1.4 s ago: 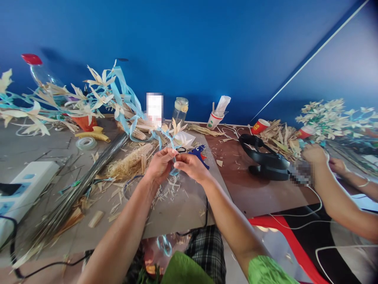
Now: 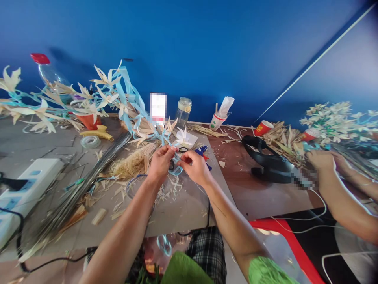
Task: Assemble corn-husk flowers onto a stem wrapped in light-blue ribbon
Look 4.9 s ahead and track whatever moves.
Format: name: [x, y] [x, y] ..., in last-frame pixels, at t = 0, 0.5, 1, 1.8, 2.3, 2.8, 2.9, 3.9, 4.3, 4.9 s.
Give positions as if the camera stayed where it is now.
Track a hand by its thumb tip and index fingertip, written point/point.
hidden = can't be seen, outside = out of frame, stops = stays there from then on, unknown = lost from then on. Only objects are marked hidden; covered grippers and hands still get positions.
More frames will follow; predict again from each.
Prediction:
right hand: [177, 161]/[183, 162] [179, 159]/[186, 167] [173, 163]/[185, 174] [173, 169]/[179, 173] [171, 166]/[178, 167] [179, 162]/[184, 166] [178, 163]/[183, 167] [182, 154]/[183, 158] [185, 155]/[189, 156] [186, 152]/[188, 154]

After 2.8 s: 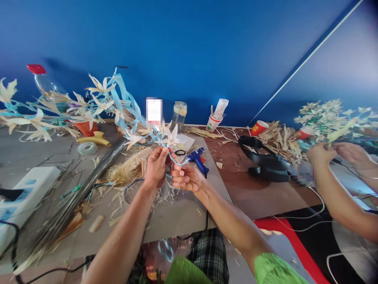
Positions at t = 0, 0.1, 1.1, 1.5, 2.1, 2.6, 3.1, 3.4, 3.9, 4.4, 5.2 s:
left hand: [168, 148]/[171, 154] [169, 148]/[171, 154] [170, 149]/[172, 155] [169, 148]/[173, 154] [178, 154]/[176, 154] [174, 152]/[174, 153] [168, 150]/[169, 152] [171, 150]/[170, 153] [173, 153]/[175, 154] [176, 156]/[177, 159] [168, 152]/[168, 157]
right hand: [175, 166]/[180, 169] [174, 167]/[179, 171] [177, 158]/[179, 161] [180, 158]/[185, 159] [182, 155]/[184, 158] [176, 159]/[180, 166] [182, 152]/[179, 163] [180, 160]/[179, 154] [178, 161]/[178, 162] [176, 168]/[179, 168] [176, 171]/[172, 160]

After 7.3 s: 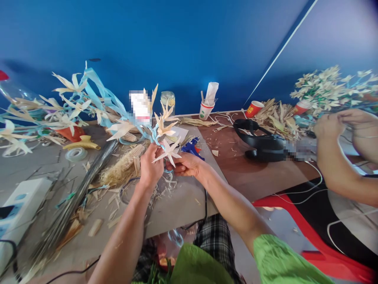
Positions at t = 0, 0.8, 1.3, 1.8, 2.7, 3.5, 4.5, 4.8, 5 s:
corn-husk flower stem with light-blue ribbon: [152, 133] [140, 132] [140, 133] [141, 133] [136, 133] [132, 131] stops
blue hot glue gun: [192, 148] [192, 148] [192, 148] [192, 148] [192, 148] [191, 148] [203, 140] [190, 153] [191, 158]
left hand: [162, 150]/[164, 150] [155, 146]/[157, 149] [156, 146]/[158, 151] [157, 146]/[158, 149] [151, 146]/[155, 152] [148, 144]/[152, 147] [149, 147]/[154, 150] [147, 147]/[150, 147] [147, 146]/[151, 148]
right hand: [167, 163]/[169, 164] [163, 161]/[165, 163] [161, 164]/[166, 161] [165, 156]/[168, 162] [175, 156]/[177, 164] [190, 150]/[196, 149] [199, 151]/[195, 145] [182, 160]/[180, 157] [181, 166]/[180, 164]

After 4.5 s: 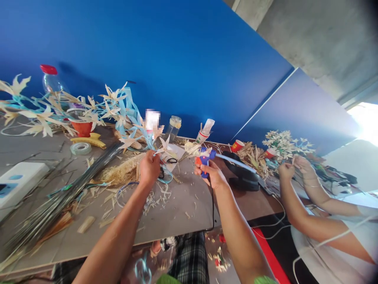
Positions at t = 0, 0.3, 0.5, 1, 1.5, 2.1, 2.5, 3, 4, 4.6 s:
corn-husk flower stem with light-blue ribbon: [148, 140] [148, 138] [148, 139] [149, 141] [149, 141] [149, 141] [148, 140] [147, 139] [128, 129] [125, 126]
blue hot glue gun: [204, 158] [192, 167] [192, 171] [186, 173] [186, 174] [186, 174] [187, 174] [189, 174] [191, 167] [191, 167]
left hand: [159, 155]/[160, 159] [155, 155]/[157, 155] [156, 154]/[158, 157] [156, 154]/[158, 157] [156, 155]/[158, 157] [156, 155]/[159, 158] [156, 154]/[158, 155] [155, 154]/[157, 156] [141, 144]/[141, 147] [139, 146]/[143, 151]
right hand: [200, 166]/[196, 161] [184, 171]/[181, 170] [183, 176]/[180, 176] [177, 179]/[179, 180] [177, 178]/[181, 181] [177, 179]/[182, 181] [177, 179]/[183, 181] [180, 178]/[182, 181] [192, 158]/[191, 156] [151, 160]/[150, 154]

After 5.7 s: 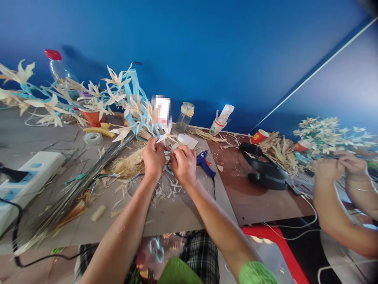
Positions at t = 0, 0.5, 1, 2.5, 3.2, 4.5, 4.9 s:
corn-husk flower stem with light-blue ribbon: [149, 125] [158, 127] [161, 129] [163, 126] [154, 130] [167, 131] [161, 132]
left hand: [161, 143]/[164, 146] [168, 146]/[171, 149] [170, 146]/[172, 146] [168, 146]/[170, 150] unknown
right hand: [171, 154]/[171, 157] [178, 149]/[179, 154] [173, 158]/[175, 160] [173, 155]/[177, 167] [190, 144]/[189, 150] [184, 144]/[183, 160] [180, 146]/[183, 161]

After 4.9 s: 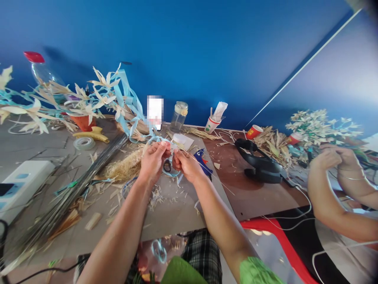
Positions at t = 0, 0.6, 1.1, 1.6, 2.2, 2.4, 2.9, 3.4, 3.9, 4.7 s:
corn-husk flower stem with light-blue ribbon: [154, 134] [159, 137] [159, 128] [162, 129] [162, 130] [162, 129] [159, 131] [156, 129] [159, 131] [170, 134]
left hand: [167, 142]/[170, 147] [170, 145]/[167, 154] [170, 145]/[168, 150] [171, 147]/[171, 150] [171, 147]/[170, 150] [171, 147]/[170, 150] [169, 147]/[169, 153] [167, 147]/[169, 150] [169, 148]/[171, 153] [178, 150]/[178, 152]
right hand: [175, 147]/[178, 162] [162, 166]/[170, 171] [189, 143]/[186, 147] [174, 155]/[172, 157] [171, 154]/[172, 160] [171, 153]/[173, 160] [180, 143]/[173, 157] [167, 156]/[173, 155] [174, 149]/[171, 155] [179, 149]/[180, 147]

